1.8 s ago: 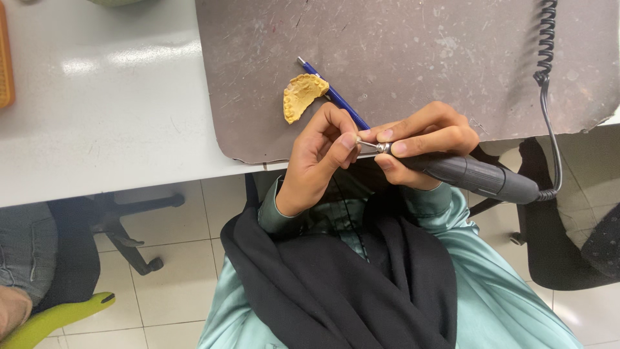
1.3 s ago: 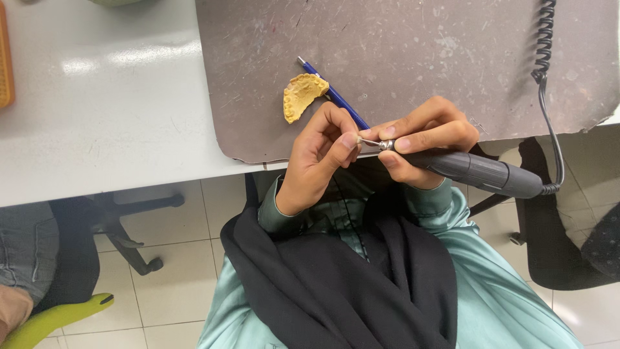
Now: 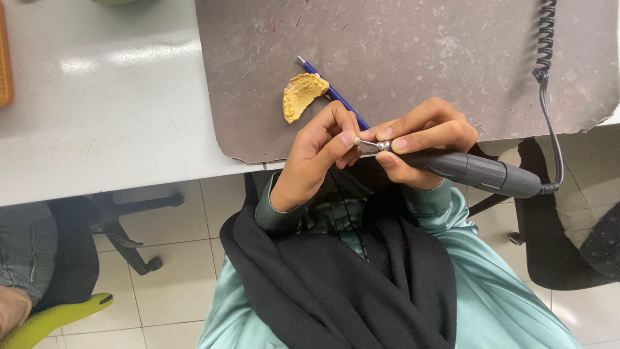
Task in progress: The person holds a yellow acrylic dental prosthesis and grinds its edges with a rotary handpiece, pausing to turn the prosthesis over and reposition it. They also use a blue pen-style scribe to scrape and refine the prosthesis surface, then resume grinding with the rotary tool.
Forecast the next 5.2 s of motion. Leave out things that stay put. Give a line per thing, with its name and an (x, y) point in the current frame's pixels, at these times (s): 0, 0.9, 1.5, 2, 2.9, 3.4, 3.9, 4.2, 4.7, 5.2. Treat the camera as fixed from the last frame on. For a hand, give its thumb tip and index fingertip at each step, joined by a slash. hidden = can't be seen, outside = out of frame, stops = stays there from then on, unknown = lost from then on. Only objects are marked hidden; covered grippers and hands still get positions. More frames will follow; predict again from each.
black corded rotary handpiece: (462, 168) (460, 168) (460, 169) (455, 172) (453, 174) (453, 174) (453, 174) (453, 175) (459, 167) (456, 153)
tiny white dental crown: (356, 141) (354, 141) (353, 144) (351, 142) (351, 141) (351, 141) (352, 141) (351, 141) (358, 139) (362, 129)
left hand: (350, 134)/(347, 142) (347, 134)/(342, 142) (345, 136)/(346, 152) (344, 134)/(345, 150) (344, 132)/(346, 149) (345, 132)/(345, 149) (345, 132)/(346, 149) (344, 133)/(345, 148) (347, 134)/(347, 148) (354, 130)/(361, 135)
right hand: (383, 154)/(403, 140) (381, 158)/(397, 143) (381, 157)/(399, 144) (377, 157)/(395, 146) (372, 158)/(394, 147) (371, 156)/(393, 147) (370, 155)/(392, 146) (370, 158)/(390, 149) (384, 137)/(407, 122) (372, 130)/(389, 116)

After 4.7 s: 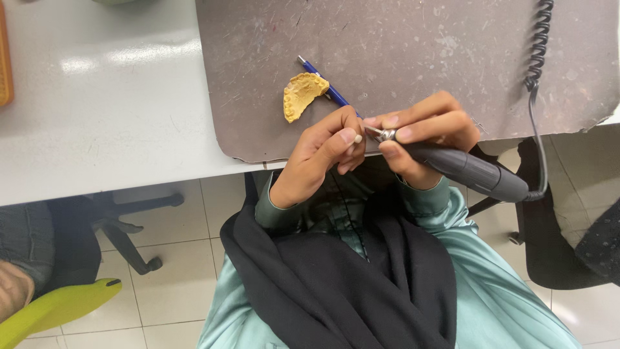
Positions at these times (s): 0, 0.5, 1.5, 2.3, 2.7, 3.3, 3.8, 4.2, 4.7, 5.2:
black corded rotary handpiece: (459, 166) (456, 152) (454, 131) (454, 105) (462, 96) (459, 105) (458, 121) (454, 132) (452, 142) (453, 142)
tiny white dental crown: (357, 139) (362, 128) (368, 111) (367, 93) (376, 83) (377, 91) (371, 114) (364, 123) (361, 129) (360, 130)
left hand: (347, 133)/(347, 148) (354, 130)/(361, 134) (118, 323)/(135, 307) (420, 235)/(430, 231) (587, 336)/(619, 332) (450, 237)/(479, 233) (365, 119)/(362, 100) (356, 126)/(353, 112) (359, 131)/(351, 118) (359, 135)/(348, 121)
right hand: (384, 136)/(407, 121) (372, 129)/(389, 115) (375, 113)/(397, 100) (377, 93)/(396, 73) (386, 81)/(406, 62) (388, 90)/(405, 72) (381, 112)/(401, 96) (375, 118)/(388, 117) (369, 130)/(390, 121) (369, 132)/(388, 120)

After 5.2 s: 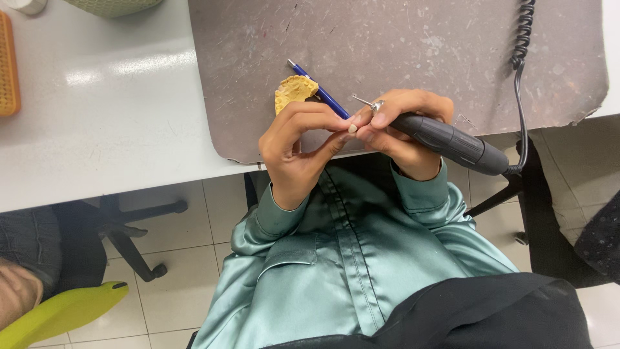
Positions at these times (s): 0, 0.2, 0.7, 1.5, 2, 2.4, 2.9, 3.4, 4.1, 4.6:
black corded rotary handpiece: (444, 139) (442, 144) (442, 144) (443, 142) (443, 143) (444, 150) (446, 162) (443, 179) (446, 167) (442, 149)
tiny white dental crown: (353, 129) (354, 131) (350, 124) (351, 126) (355, 127) (356, 135) (354, 143) (352, 145) (306, 141) hidden
left hand: (352, 134)/(340, 120) (350, 134)/(341, 124) (346, 126)/(339, 117) (347, 128)/(339, 116) (351, 132)/(344, 115) (353, 137)/(348, 121) (351, 148)/(349, 132) (351, 149)/(347, 133) (314, 140)/(300, 125) (280, 88)/(276, 79)
right hand: (362, 132)/(380, 119) (356, 137)/(375, 122) (371, 124)/(378, 117) (372, 118)/(380, 114) (364, 123)/(383, 113) (370, 132)/(382, 122) (397, 143)/(405, 112) (387, 167)/(403, 143) (391, 137)/(388, 121) (372, 108)/(363, 121)

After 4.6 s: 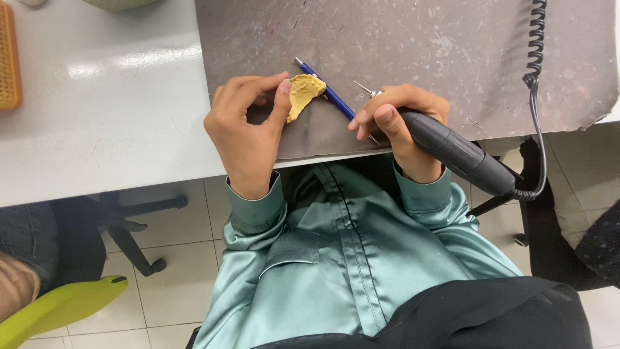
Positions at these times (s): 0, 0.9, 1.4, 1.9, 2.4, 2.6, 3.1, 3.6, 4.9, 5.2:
black corded rotary handpiece: (450, 149) (407, 159) (418, 172) (421, 176) (423, 183) (421, 185) (425, 173) (423, 179) (421, 190) (417, 195)
yellow dental arch model: (303, 94) (349, 111) (362, 110) (362, 116) (361, 123) (362, 126) (351, 128) (350, 132) (347, 148) (347, 148)
tiny white dental crown: hidden hidden (355, 108) (359, 115) (362, 125) (362, 130) (355, 121) (359, 127) (358, 145) (361, 149)
left hand: (286, 85)/(282, 76) (337, 110)/(332, 95) (355, 112)/(352, 92) (362, 119)/(351, 106) (365, 136)/(351, 99) (361, 135)/(357, 110) (357, 128)/(348, 106) (366, 134)/(350, 109) (358, 154)/(342, 131) (359, 151)/(359, 127)
right hand: (380, 107)/(370, 119) (346, 104)/(367, 101) (365, 114)/(401, 116) (369, 122)/(406, 126) (368, 126)/(415, 139) (370, 132)/(415, 147) (367, 128)/(407, 120) (370, 135)/(408, 133) (366, 161)/(402, 151) (355, 177)/(400, 165)

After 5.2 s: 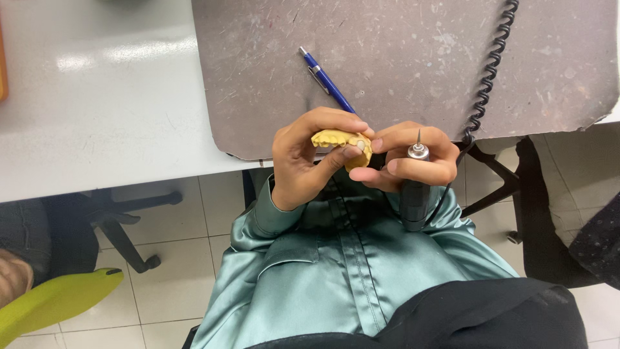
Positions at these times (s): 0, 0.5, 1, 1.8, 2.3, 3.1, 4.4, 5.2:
black corded rotary handpiece: (416, 192) (437, 196) (444, 186) (439, 223) (434, 230) (436, 236) (435, 233) (447, 219)
yellow dental arch model: (346, 144) (343, 143) (340, 134) (346, 167) (346, 168) (346, 173) (345, 175) (338, 160)
tiny white dental crown: (359, 145) (360, 148) (358, 139) (356, 162) (351, 177) (353, 180) (351, 179) (347, 157)
left hand: (357, 147)/(358, 123) (356, 151)/(361, 117) (352, 141)/(351, 109) (361, 159)/(336, 165) (354, 180)/(329, 180) (358, 182)/(335, 185) (359, 183)/(336, 183) (353, 164)/(324, 151)
right hand: (353, 174)/(398, 162) (429, 207)/(392, 159) (394, 170)/(413, 147) (386, 191)/(415, 179) (383, 202)/(406, 190) (379, 204)/(402, 197) (378, 205)/(397, 196) (395, 198)/(413, 183)

